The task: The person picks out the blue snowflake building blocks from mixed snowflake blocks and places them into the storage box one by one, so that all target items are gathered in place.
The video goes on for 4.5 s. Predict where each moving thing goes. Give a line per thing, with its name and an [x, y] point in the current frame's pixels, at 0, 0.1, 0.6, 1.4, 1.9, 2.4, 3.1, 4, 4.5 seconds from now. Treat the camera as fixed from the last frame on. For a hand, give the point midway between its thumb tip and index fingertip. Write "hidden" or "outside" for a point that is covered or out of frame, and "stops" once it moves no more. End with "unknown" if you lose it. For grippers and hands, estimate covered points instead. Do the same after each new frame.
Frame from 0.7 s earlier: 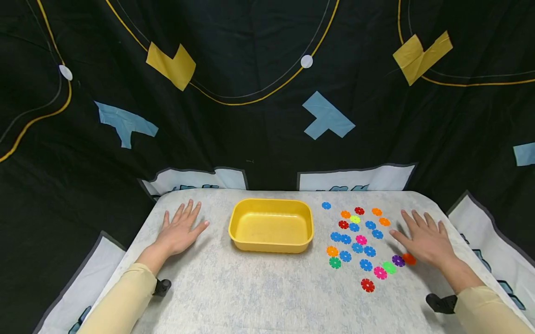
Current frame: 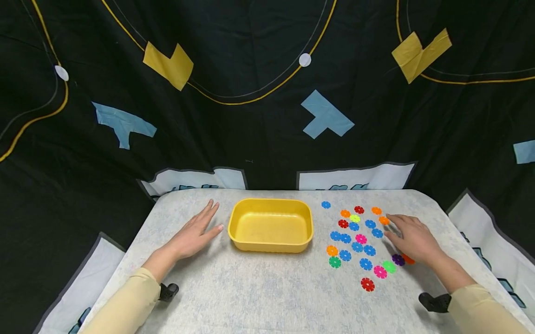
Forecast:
left hand: [214, 214] [218, 215] [230, 223] [229, 232] stops
right hand: [376, 224] [376, 226] [374, 230] [376, 232] [374, 232] [373, 232] stops

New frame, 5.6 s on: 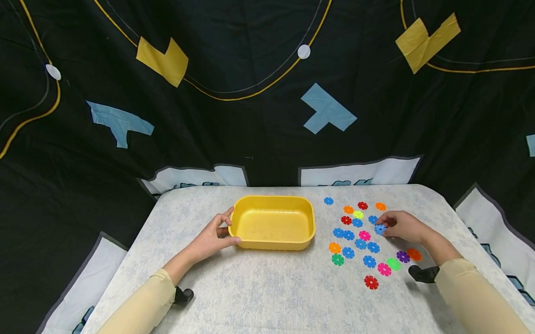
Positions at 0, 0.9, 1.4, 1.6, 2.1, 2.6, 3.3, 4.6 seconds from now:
blue snowflake block: [380, 228] [380, 229] [374, 216] [366, 210] [338, 195] [310, 185] [268, 184] [249, 215]
right hand: [371, 229] [371, 229] [366, 214] [358, 207] [332, 193] [304, 183] [263, 183] [243, 213]

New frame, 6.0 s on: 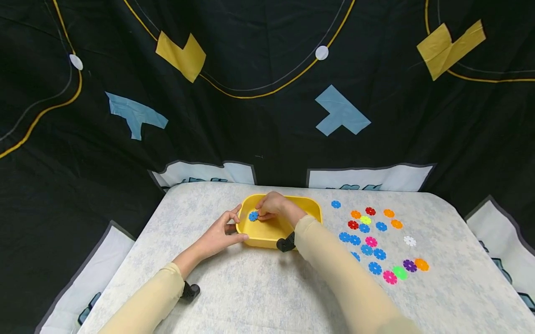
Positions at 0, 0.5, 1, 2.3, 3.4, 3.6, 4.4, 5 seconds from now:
right hand: [251, 210] [257, 205] [274, 198] [346, 198] [373, 204] [375, 208] [375, 219] [375, 223]

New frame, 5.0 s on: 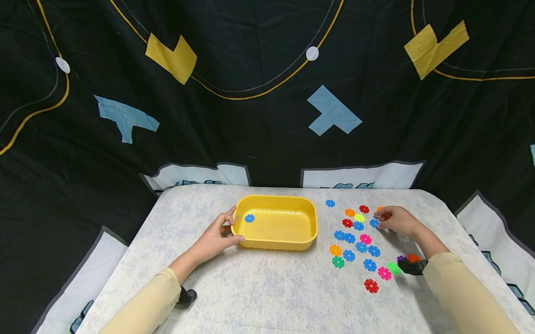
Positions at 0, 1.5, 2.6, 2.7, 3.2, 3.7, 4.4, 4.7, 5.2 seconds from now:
blue snowflake block: [374, 224] [375, 223] [374, 224] [375, 223] [375, 222] [374, 220] [371, 215] [368, 214] [360, 210]
right hand: [368, 221] [366, 223] [365, 223] [365, 223] [365, 221] [365, 218] [362, 212] [358, 211] [351, 208]

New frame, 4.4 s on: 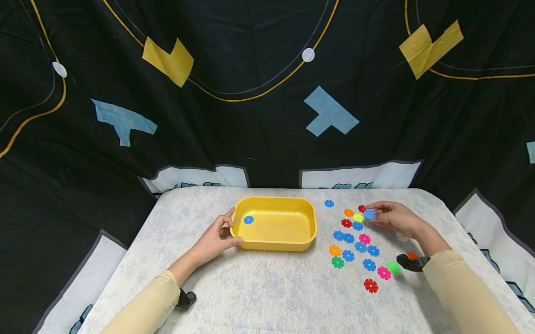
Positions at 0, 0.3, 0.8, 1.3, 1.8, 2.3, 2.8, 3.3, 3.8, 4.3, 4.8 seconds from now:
blue snowflake block: [369, 214] [366, 213] [358, 210] [341, 206] [329, 202] [311, 198] [294, 196] [280, 197] [271, 196] [265, 196] [260, 203]
right hand: [360, 212] [357, 211] [350, 208] [335, 205] [322, 200] [304, 195] [287, 195] [273, 196] [264, 195] [258, 196] [255, 204]

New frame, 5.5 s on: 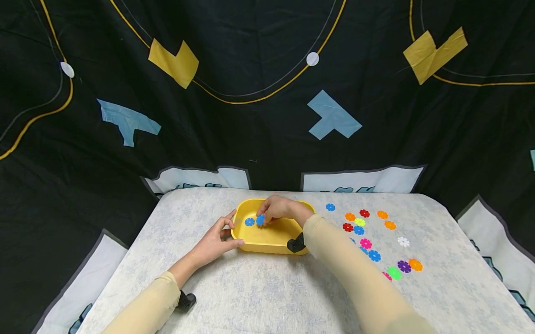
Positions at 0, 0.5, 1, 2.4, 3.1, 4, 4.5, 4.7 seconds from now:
right hand: [256, 220] [255, 221] [256, 218] [265, 206] [296, 194] [322, 196] [331, 204] [336, 208]

